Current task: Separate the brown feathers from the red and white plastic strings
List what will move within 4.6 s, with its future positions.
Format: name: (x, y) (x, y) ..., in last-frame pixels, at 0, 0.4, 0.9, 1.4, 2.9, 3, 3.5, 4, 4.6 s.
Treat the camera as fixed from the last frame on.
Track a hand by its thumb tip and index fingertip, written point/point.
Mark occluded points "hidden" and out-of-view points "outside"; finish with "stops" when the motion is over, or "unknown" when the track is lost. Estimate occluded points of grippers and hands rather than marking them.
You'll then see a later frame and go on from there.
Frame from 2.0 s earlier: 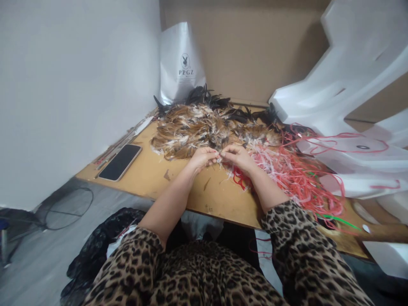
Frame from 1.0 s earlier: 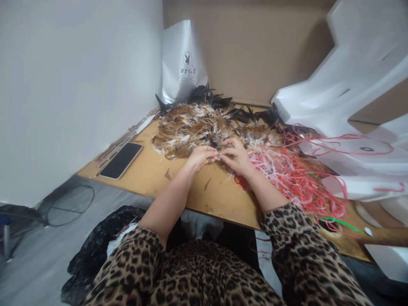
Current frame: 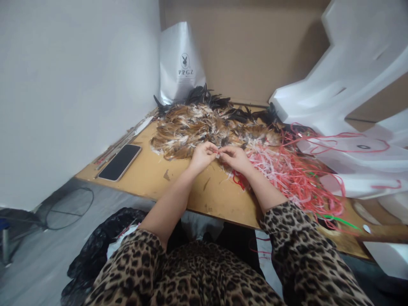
brown feather tuft: (219, 150) (218, 149) (217, 148) (220, 149) (222, 140) (222, 140) (226, 142) (222, 143) (222, 140)
right hand: (221, 155)/(217, 154) (219, 153)/(219, 154) (219, 154)/(217, 152) (224, 151)/(224, 151) (222, 148)/(224, 149) (222, 148)/(224, 149) (225, 150)/(227, 152) (222, 150)/(224, 151) (223, 149)/(223, 148)

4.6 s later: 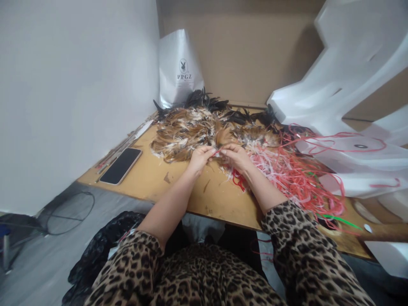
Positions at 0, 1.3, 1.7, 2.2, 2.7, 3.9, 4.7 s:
left hand: (217, 151)/(215, 152) (224, 157)/(222, 156) (224, 157)/(220, 156) (223, 156)/(219, 155) (223, 154)/(218, 154) stops

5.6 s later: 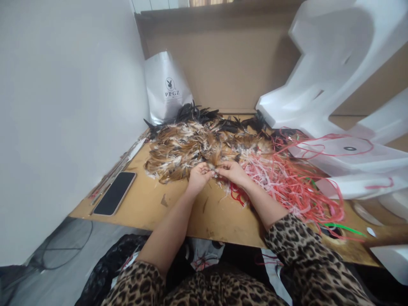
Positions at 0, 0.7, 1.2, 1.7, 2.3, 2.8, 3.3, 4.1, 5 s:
brown feather tuft: (215, 162) (220, 158) (259, 143) (258, 149) (260, 146) (266, 138) (261, 144) hidden hidden
left hand: (217, 172)/(209, 170) (214, 169)/(210, 163) (212, 168)/(209, 164) (208, 166)/(206, 162) (206, 165)/(204, 161) (206, 165)/(204, 162) (205, 164)/(204, 162) (199, 161)/(198, 159) (181, 156)/(183, 158)
right hand: (215, 171)/(217, 171) (219, 163)/(220, 164) (261, 146)/(263, 146) (260, 147)/(259, 148) (260, 144)/(264, 146) (270, 138)/(270, 140) (264, 142)/(267, 144) (267, 133)/(266, 136) (196, 178)/(197, 179)

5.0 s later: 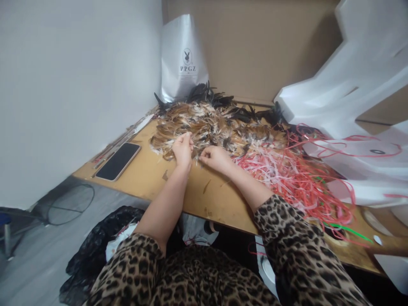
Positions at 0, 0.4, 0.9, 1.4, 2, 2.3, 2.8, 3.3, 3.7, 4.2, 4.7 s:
small dark feather: (198, 160) (201, 159) (210, 144) (211, 146) (227, 143) hidden hidden hidden hidden hidden hidden
brown and white feather: hidden hidden hidden hidden hidden (224, 144) (218, 140) (216, 141) (216, 142) (215, 142) (226, 139)
left hand: (190, 132)/(192, 135) (191, 133)/(193, 136) (208, 139)/(209, 142) (212, 144)/(209, 145) (209, 142)/(208, 144) (212, 145)/(210, 145) (212, 147)/(211, 147) (216, 149)/(216, 148) (217, 151)/(217, 150) (218, 150)/(216, 150) (213, 146)/(211, 146)
right hand: (201, 158)/(203, 160) (203, 162)/(204, 164) (213, 144)/(215, 146) (213, 146)/(214, 148) (233, 148)/(234, 149) (227, 147)/(227, 149) (220, 143)/(223, 145) (216, 146)/(219, 148) (215, 146)/(219, 149) (214, 146)/(219, 148) (228, 140)/(230, 142)

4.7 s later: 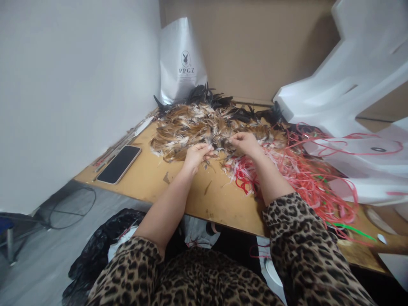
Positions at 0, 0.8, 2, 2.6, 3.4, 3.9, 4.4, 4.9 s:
small brown feather: hidden (221, 146) (215, 144) (235, 140) hidden hidden hidden hidden
small brown feather: hidden hidden hidden hidden (227, 149) (222, 140) (214, 143) (216, 144)
left hand: (213, 147)/(211, 147) (214, 147)/(212, 149) (215, 150)/(215, 149) (213, 148)/(212, 149) (212, 147)/(210, 148) (211, 147)/(210, 148) (209, 146)/(208, 146) (202, 142)/(201, 143)
right hand: (228, 141)/(230, 143) (223, 147)/(224, 147) (216, 144)/(219, 147) (237, 141)/(238, 143) (227, 151)/(228, 152) (224, 142)/(225, 144) (217, 145)/(218, 141) (220, 149)/(219, 148)

